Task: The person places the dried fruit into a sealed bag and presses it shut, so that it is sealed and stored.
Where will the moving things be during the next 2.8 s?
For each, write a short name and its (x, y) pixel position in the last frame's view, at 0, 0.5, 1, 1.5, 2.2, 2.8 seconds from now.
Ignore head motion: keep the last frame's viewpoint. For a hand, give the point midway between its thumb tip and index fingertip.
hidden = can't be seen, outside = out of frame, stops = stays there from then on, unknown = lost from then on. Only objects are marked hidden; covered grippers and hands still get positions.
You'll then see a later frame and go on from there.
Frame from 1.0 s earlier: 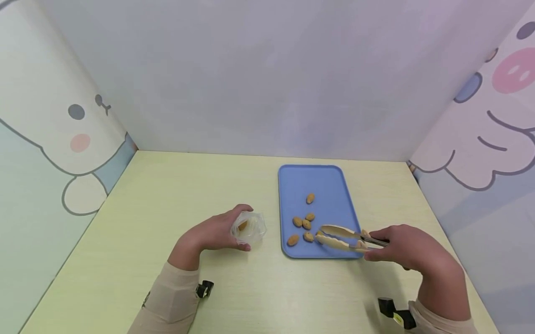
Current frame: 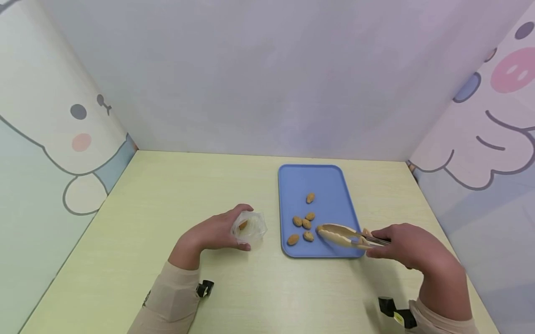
cream-tipped metal tongs: (352, 237) (351, 229) (345, 222) (335, 219) (316, 222) (296, 229)
brown almond: (320, 230) (318, 218) (312, 208) (300, 205) (279, 210) (260, 221)
right hand: (371, 249) (369, 241) (364, 235) (356, 232) (336, 234) (316, 239)

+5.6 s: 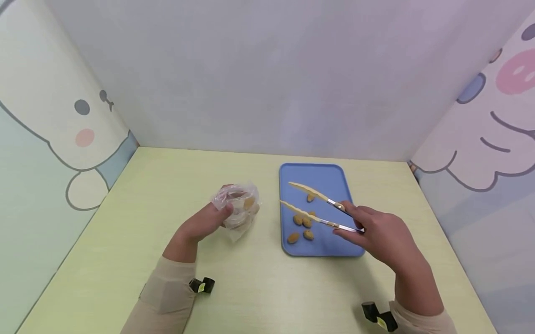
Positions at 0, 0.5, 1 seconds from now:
left hand: (236, 198) (239, 200) (248, 215)

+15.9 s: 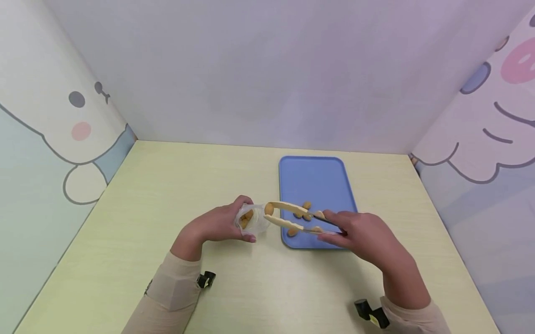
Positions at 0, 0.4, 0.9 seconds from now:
brown almond: (269, 210) (261, 217) hidden

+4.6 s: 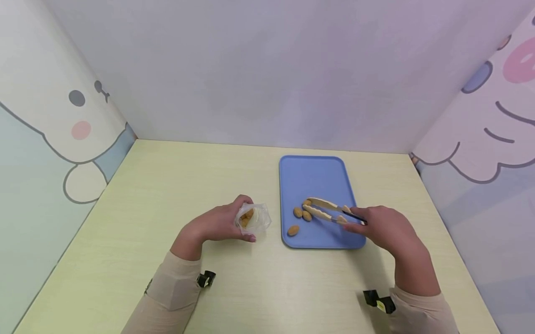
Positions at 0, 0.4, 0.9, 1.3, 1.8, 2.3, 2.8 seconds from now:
cream-tipped metal tongs: (335, 211) (335, 206) (333, 203) (329, 204) (319, 210) (301, 222) (294, 226)
brown almond: (308, 202) (304, 195) (299, 190) (294, 191) (281, 198) (264, 213) (263, 221)
right hand: (348, 222) (349, 217) (349, 215) (347, 217) (337, 224) (320, 233) (309, 236)

